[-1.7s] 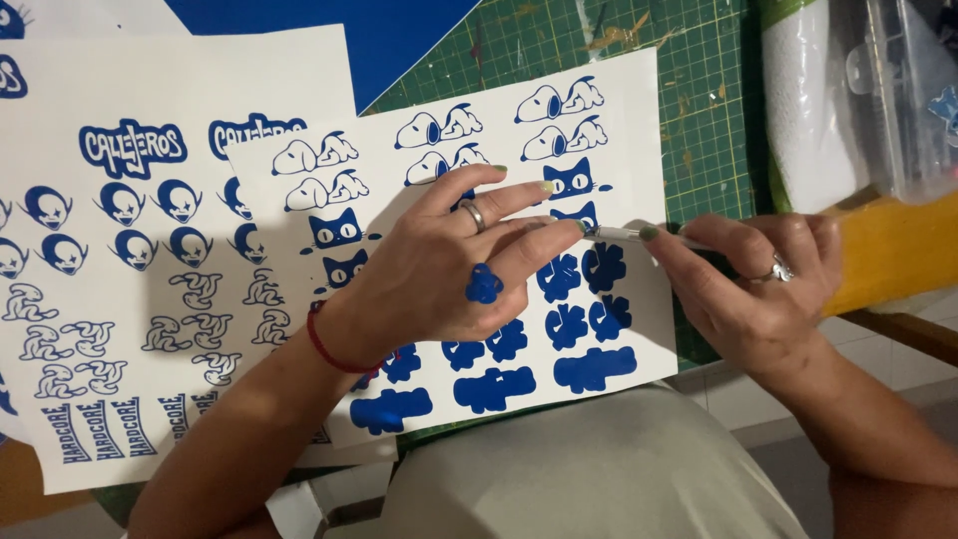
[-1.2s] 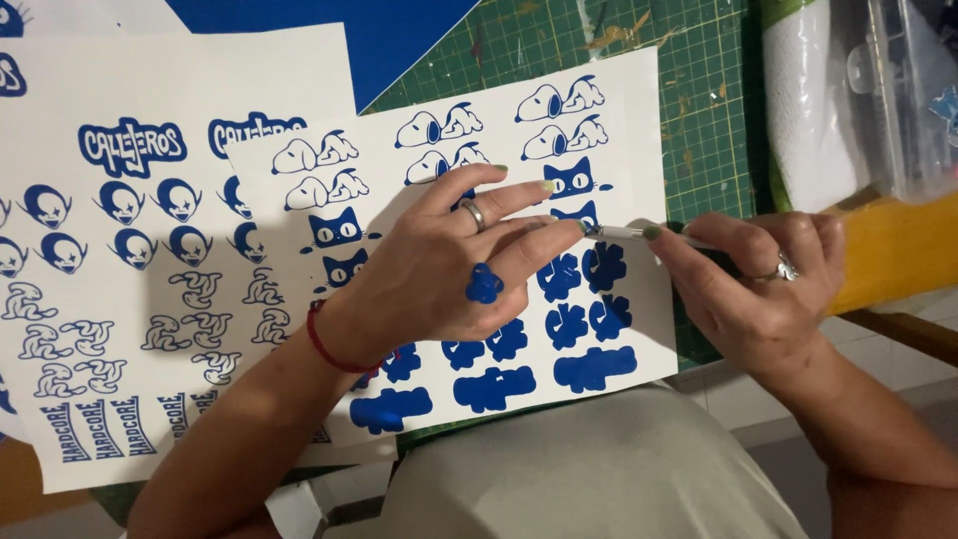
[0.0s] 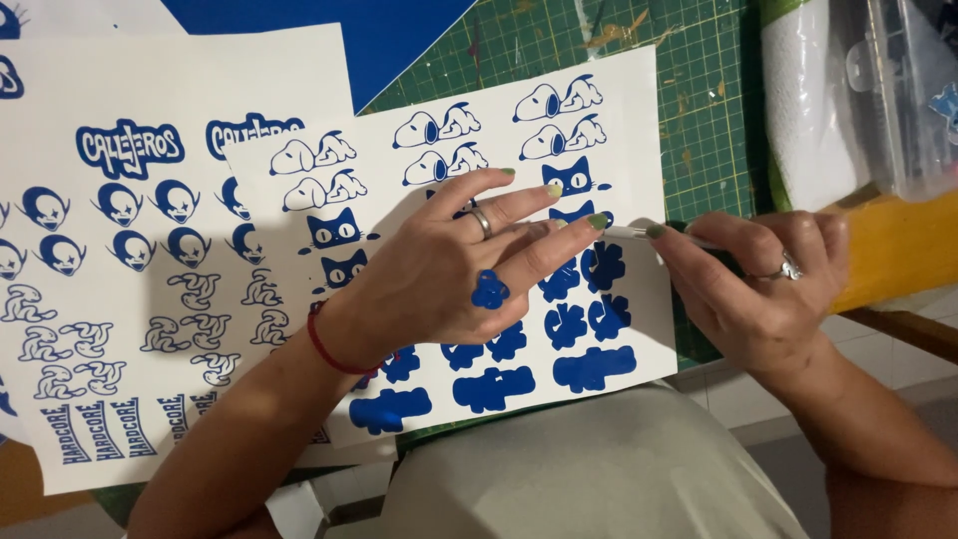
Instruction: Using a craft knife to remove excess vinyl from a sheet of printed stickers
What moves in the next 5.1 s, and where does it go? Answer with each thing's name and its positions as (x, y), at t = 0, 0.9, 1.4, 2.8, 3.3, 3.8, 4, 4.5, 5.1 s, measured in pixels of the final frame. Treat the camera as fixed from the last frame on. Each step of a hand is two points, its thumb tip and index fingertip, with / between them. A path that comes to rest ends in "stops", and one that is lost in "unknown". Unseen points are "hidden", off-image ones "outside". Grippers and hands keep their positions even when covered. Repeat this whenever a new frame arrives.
right hand: (652, 240)/(660, 224) (674, 236)/(679, 227) stops

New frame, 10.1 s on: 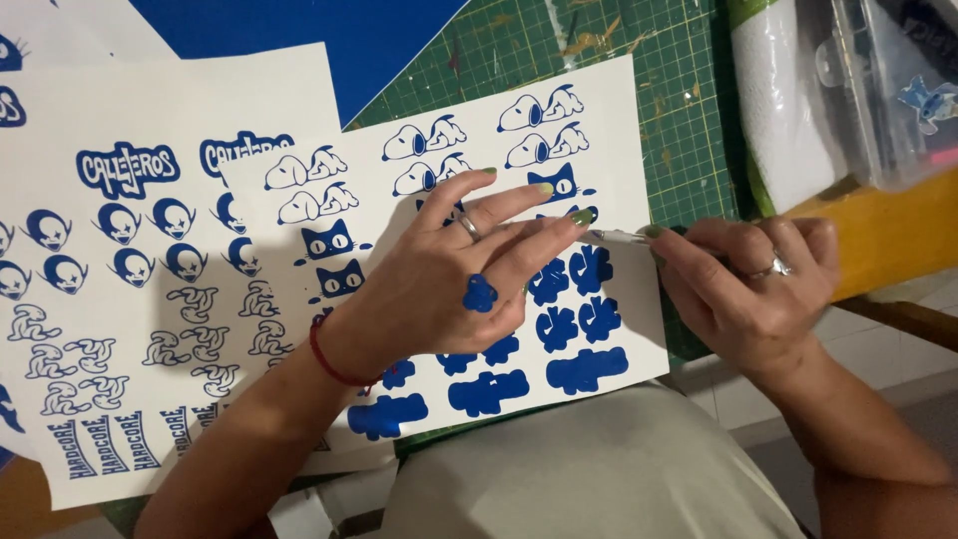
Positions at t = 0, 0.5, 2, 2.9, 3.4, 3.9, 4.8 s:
silver craft knife: (638, 238) (624, 267) (645, 240) (652, 258) (631, 287) (615, 285) (643, 224)
small blue vinyl scrap: hidden hidden hidden hidden (542, 313) (547, 322) (564, 291)
left hand: (533, 281)/(574, 221) (537, 267)/(569, 245) (481, 222)/(543, 184) (551, 301)/(529, 322) (567, 351)/(537, 377) (599, 331)/(577, 374) (561, 275)/(540, 215)
right hand: (653, 241)/(662, 224) (653, 255)/(655, 254) (670, 242)/(671, 225) (686, 268)/(668, 249) (608, 317)/(565, 295) (589, 314)/(553, 313) (606, 285)/(583, 291)

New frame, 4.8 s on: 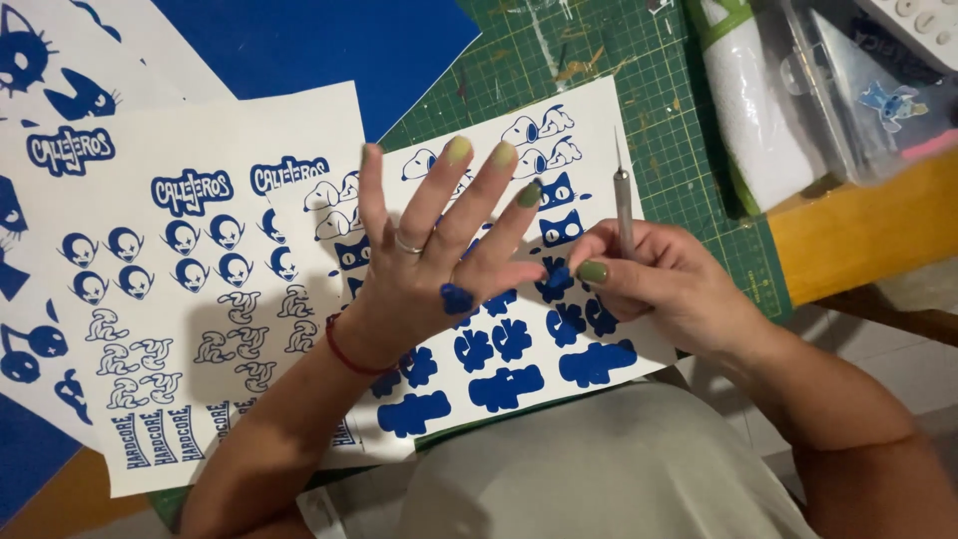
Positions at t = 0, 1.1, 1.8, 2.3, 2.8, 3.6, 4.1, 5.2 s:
silver craft knife: (624, 213) (635, 196) (627, 214) (624, 218) (644, 216) (662, 238) (681, 221) (659, 227)
small blue vinyl scrap: (558, 275) (568, 253) (563, 258) (565, 250) (567, 242) (543, 239) (526, 237) (523, 227)
left hand: (561, 272)/(532, 207) (544, 270)/(508, 164) (547, 278)/(514, 162) (544, 264)/(510, 155) (547, 276)/(520, 170) (524, 262)/(505, 154) (535, 261)/(522, 154) (535, 258)/(518, 156)
right hand: (595, 269)/(576, 275) (597, 248)/(586, 247) (593, 255)/(580, 254) (592, 255)/(579, 252) (609, 252)/(586, 239) (630, 237)/(610, 211) (638, 240)/(617, 217) (694, 249)/(682, 222)

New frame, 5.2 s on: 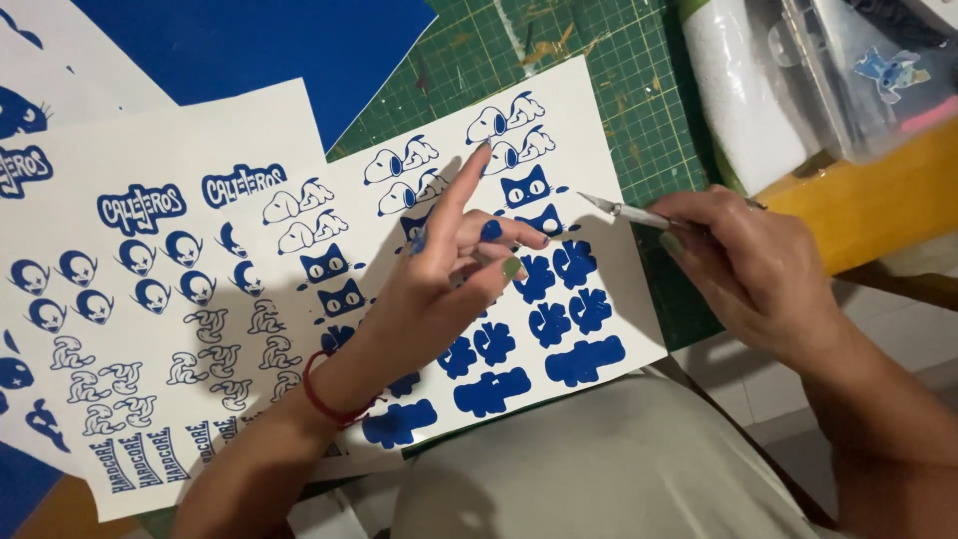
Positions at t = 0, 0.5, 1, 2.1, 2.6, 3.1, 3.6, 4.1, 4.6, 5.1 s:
silver craft knife: (641, 217) (605, 226) (594, 221) (587, 214) (526, 216) (521, 219) (518, 219) (520, 210) (528, 219) (524, 228)
small blue vinyl scrap: (491, 231) (496, 240) (495, 240) (496, 256) hidden hidden hidden hidden hidden hidden
left hand: (504, 265)/(482, 152) (505, 272)/(489, 157) (502, 274)/(489, 157) (519, 285)/(520, 220) (513, 292)/(550, 284) (509, 289)/(550, 272) (508, 291)/(550, 274) (510, 293)/(552, 273) (502, 287)/(553, 272) (505, 284)/(555, 268)
right hand: (678, 239)/(664, 211) (576, 254)/(562, 229) (567, 251)/(565, 235) (586, 243)/(585, 231) (560, 225)/(576, 213) (560, 217)/(570, 211) (554, 213)/(563, 203) (560, 210)/(570, 204) (563, 211)/(563, 206) (557, 211)/(561, 207)

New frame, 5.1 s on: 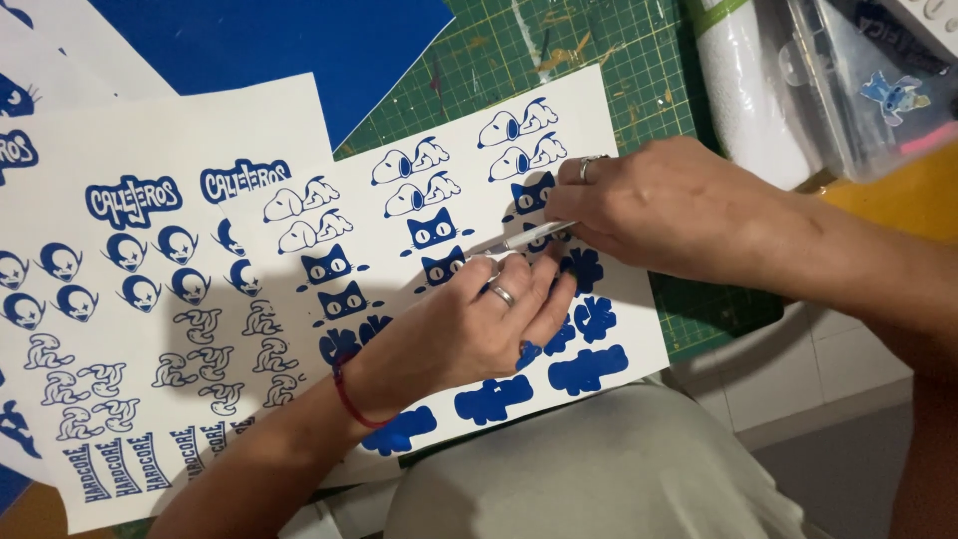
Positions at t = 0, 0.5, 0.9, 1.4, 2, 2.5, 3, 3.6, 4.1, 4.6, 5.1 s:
silver craft knife: (536, 234) (536, 231) (593, 213) (664, 208) (683, 285) (692, 317) (660, 305) (653, 302) stops
left hand: (514, 290)/(568, 275) (521, 288)/(574, 269) (557, 308)/(575, 265) (560, 315)/(560, 226) (551, 301)/(528, 191) (550, 300)/(530, 190) (550, 299)/(531, 189) (549, 297)/(536, 193) (549, 289)/(546, 206) stops
right hand: (570, 218)/(575, 214) (582, 213)/(585, 212) (614, 229)/(591, 201) (685, 241)/(685, 215) (648, 353)/(657, 267) (646, 294)/(625, 279) (627, 289)/(614, 278) (623, 291)/(610, 272) (621, 288)/(607, 273) (614, 288)/(601, 270) (613, 290)/(599, 270)

